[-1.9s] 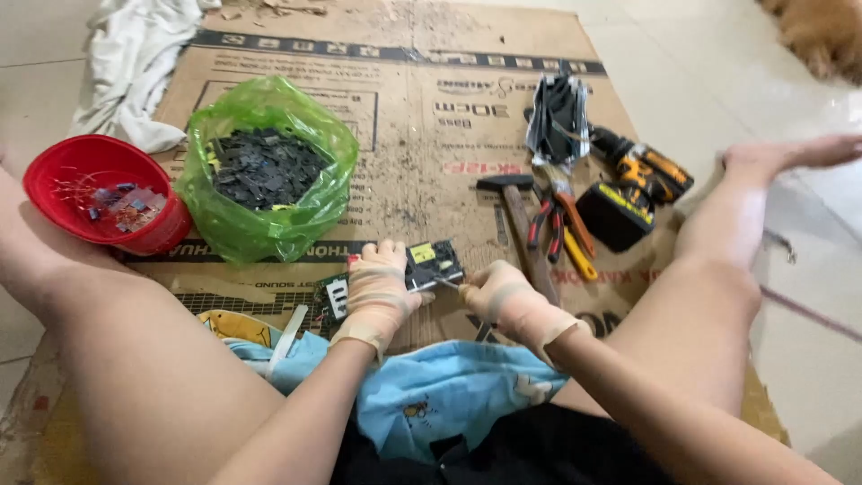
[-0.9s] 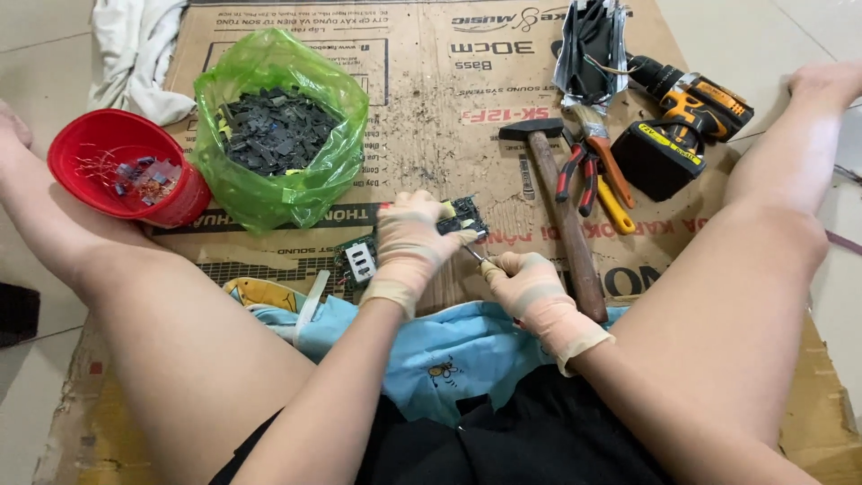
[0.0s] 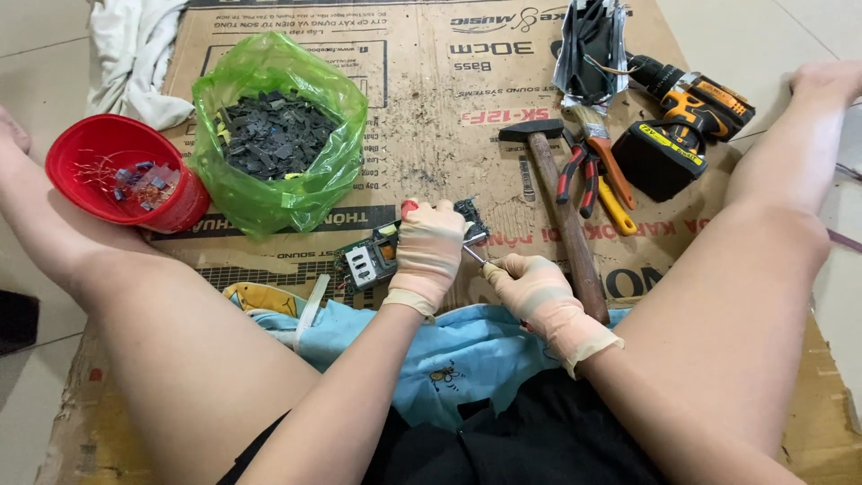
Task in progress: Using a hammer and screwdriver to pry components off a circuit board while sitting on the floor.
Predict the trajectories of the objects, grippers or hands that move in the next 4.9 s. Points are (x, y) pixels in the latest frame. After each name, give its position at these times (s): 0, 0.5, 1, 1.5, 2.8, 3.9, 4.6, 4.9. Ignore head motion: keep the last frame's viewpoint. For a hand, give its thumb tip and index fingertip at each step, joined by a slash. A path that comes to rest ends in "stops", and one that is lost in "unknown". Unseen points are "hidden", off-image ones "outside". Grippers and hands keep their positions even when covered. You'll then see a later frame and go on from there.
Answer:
flathead screwdriver: (486, 267) (489, 269) (489, 264) (491, 249) (493, 252) (486, 250) (470, 244) (461, 247)
left hand: (466, 236)/(446, 229) (467, 231)/(448, 229) (459, 212)/(441, 215) (290, 116)/(286, 112) (313, 124)/(306, 125) (439, 271)/(393, 195) (430, 269)/(406, 217) (430, 268)/(407, 220)
right hand: (488, 272)/(492, 276) (489, 273)/(492, 277) (489, 270)/(490, 273) (490, 258)/(494, 260) (490, 265)/(493, 263) (493, 264)/(490, 256) (474, 256)/(482, 257) (463, 271)/(475, 273)

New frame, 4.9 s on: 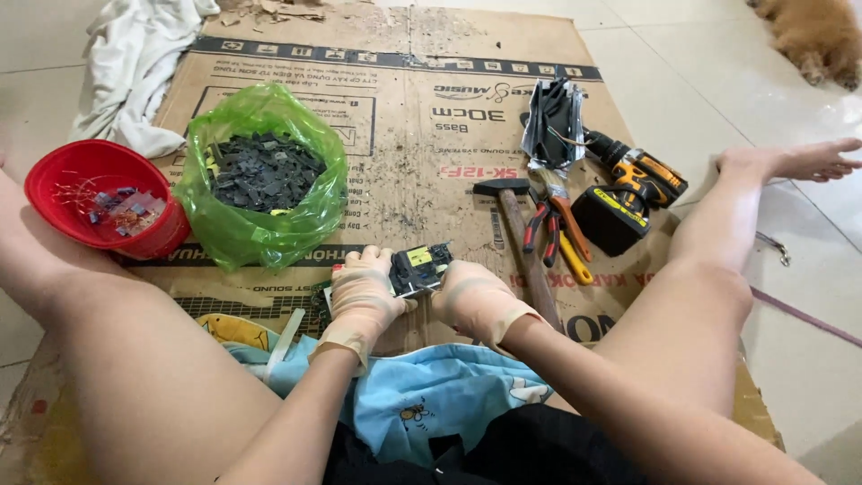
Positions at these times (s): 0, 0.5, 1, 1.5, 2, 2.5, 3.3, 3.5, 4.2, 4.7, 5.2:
flathead screwdriver: (436, 287) (434, 302) (440, 316) (442, 318) (443, 317) (443, 315) (439, 315) (442, 316) (447, 311) (435, 304) (427, 302)
left hand: (405, 307)/(387, 260) (409, 308)/(388, 259) (421, 297)/(399, 248) (414, 281)/(417, 270) (411, 277)/(411, 277) (409, 276)/(411, 276) (402, 255)/(401, 248) (370, 200)/(377, 198) (412, 319)/(374, 244) (409, 308)/(385, 263) (407, 309)/(386, 265)

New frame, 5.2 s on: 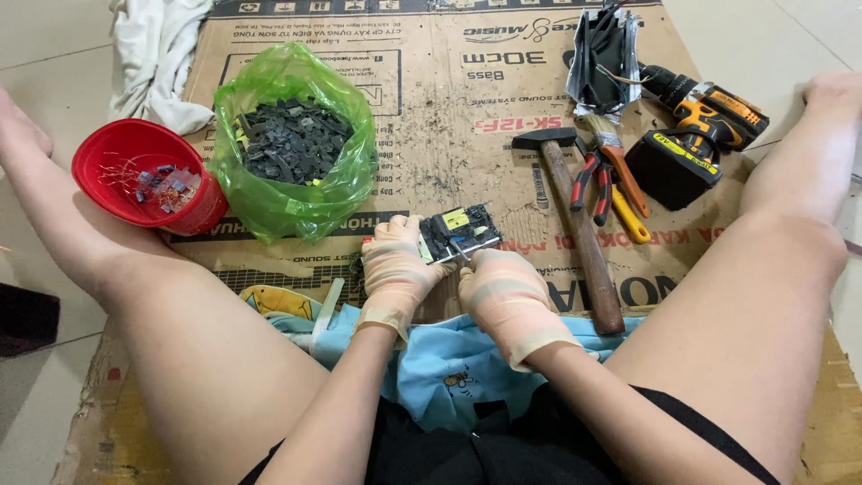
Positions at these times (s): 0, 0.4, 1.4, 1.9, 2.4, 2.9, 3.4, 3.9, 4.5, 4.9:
flathead screwdriver: (467, 261) (463, 263) hidden hidden hidden hidden (487, 225) (517, 245) (517, 248) (516, 267)
circuit board: (430, 238) (432, 239) (430, 236) (426, 236) (428, 236) (434, 234) (432, 261) stops
left hand: (447, 269)/(422, 225) (444, 268)/(422, 225) (446, 261)/(416, 214) (446, 263)/(418, 215) (444, 260)/(417, 215) (436, 261)/(422, 231) (473, 277)/(431, 241) (439, 209)/(433, 209) (335, 135)/(301, 113) (461, 292)/(423, 225)
right hand: (473, 278)/(472, 273) (467, 280)/(470, 277) (450, 257)/(456, 264) (461, 253)/(465, 257) (457, 256)/(462, 256) (459, 249)/(464, 241) (485, 240)/(489, 239) (518, 255)/(519, 256) (514, 262)/(520, 259) (531, 278)/(524, 276)

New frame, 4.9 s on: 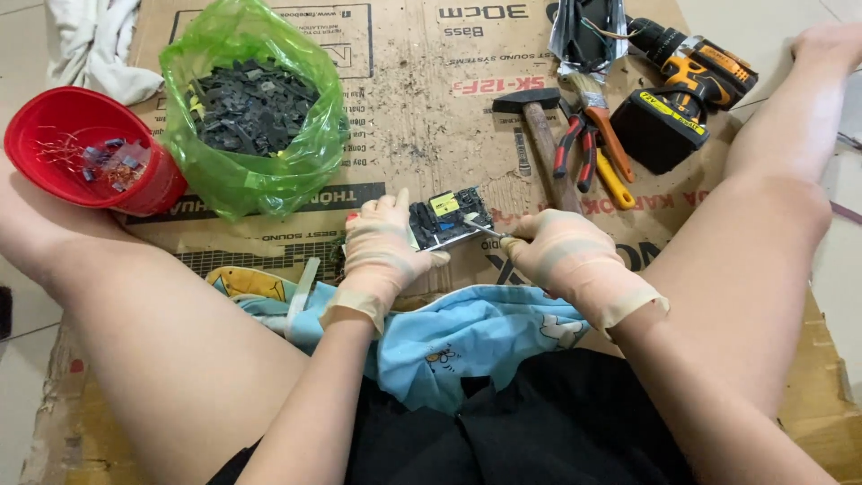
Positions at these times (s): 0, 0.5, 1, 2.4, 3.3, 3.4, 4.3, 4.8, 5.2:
flathead screwdriver: (500, 236) (488, 219) (478, 227) (481, 230) (494, 226) (496, 220) (481, 233) (483, 232) (461, 247)
circuit board: (418, 228) (418, 225) (418, 226) (417, 229) (420, 229) (420, 230) (413, 224) (411, 238) (405, 241)
left hand: (443, 263)/(402, 192) (442, 260)/(414, 201) (445, 261)/(416, 202) (440, 260)/(415, 204) (441, 261)/(418, 205) (441, 261)/(417, 205) (436, 255)/(407, 203) (437, 269)/(409, 214) (433, 267)/(409, 219)
right hand: (515, 248)/(508, 245) (498, 227)/(495, 224) (487, 236)/(490, 242) (487, 242)/(497, 245) (515, 228)/(518, 243) (515, 218)/(511, 227) (478, 251)/(492, 257) (498, 236)/(500, 243) (473, 251)/(476, 274)

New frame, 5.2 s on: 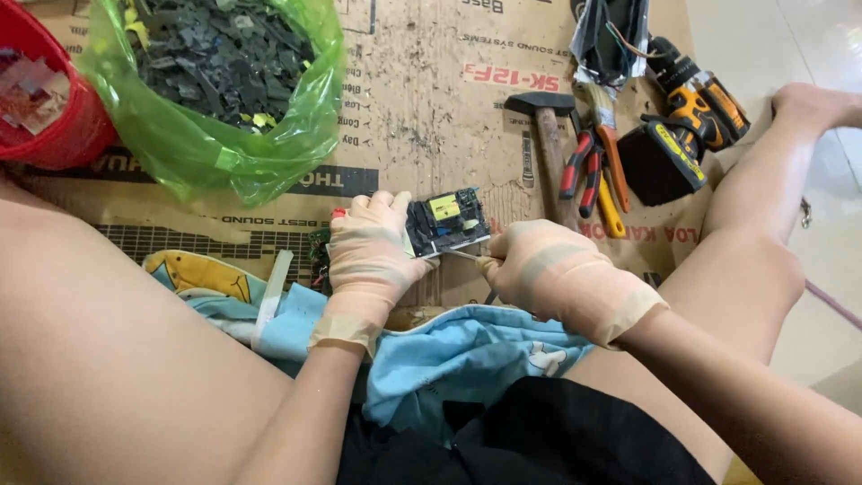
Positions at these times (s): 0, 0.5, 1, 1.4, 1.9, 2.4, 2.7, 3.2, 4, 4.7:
flathead screwdriver: (481, 260) (465, 261) (468, 265) (463, 268) (475, 278) (478, 268) (469, 268) (462, 277) (526, 258) (509, 252)
left hand: (428, 263)/(405, 201) (427, 270)/(411, 211) (430, 267)/(413, 208) (435, 268)/(417, 212) (435, 268)/(413, 219) (433, 267)/(415, 218) (430, 266)/(414, 207) (430, 265)/(408, 212) (418, 253)/(409, 208) (445, 241)/(449, 216)
right hand: (498, 271)/(490, 291) (491, 282)/(496, 291) (498, 301)/(495, 299) (511, 312)/(499, 316) (495, 303)/(504, 294) (490, 282)/(491, 302) (489, 289)/(504, 307) (466, 280)/(473, 293) (523, 258)/(538, 277) (514, 253)/(508, 262)

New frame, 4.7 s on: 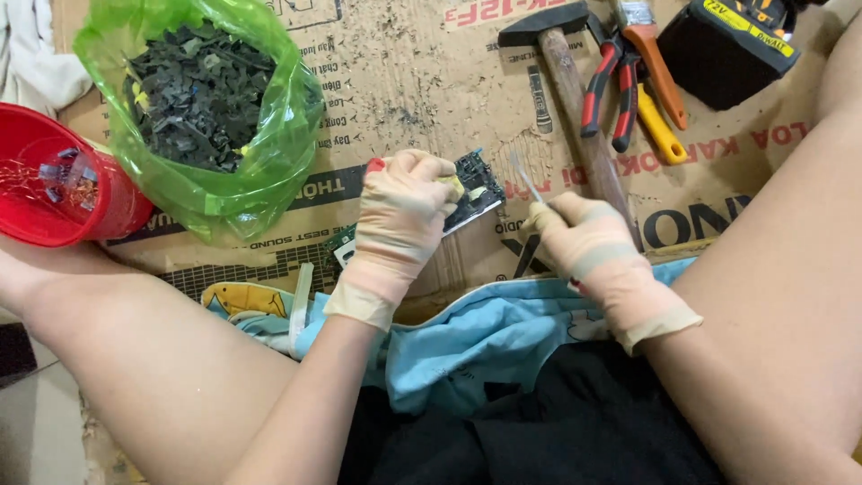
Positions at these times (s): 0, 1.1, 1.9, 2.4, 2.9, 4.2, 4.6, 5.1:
flathead screwdriver: (539, 201) (518, 208) (517, 198) (501, 209) (525, 210) (502, 194) (490, 204) (507, 178)
red plastic bucket: (61, 178) (41, 159) (62, 179) (71, 180) stops
left hand: (462, 207)/(458, 181) (89, 173)/(82, 173) (195, 224)/(187, 210) (186, 219)/(182, 203) (176, 170)/(122, 126) (445, 245)/(412, 168) (444, 243)/(412, 171) (451, 234)/(412, 162)
right hand: (541, 202)/(543, 211) (519, 221)/(515, 230) (516, 211)/(517, 215) (498, 224)/(497, 225) (523, 241)/(532, 222) (542, 196)/(542, 195) (602, 254)/(542, 223) (523, 193)/(509, 176)

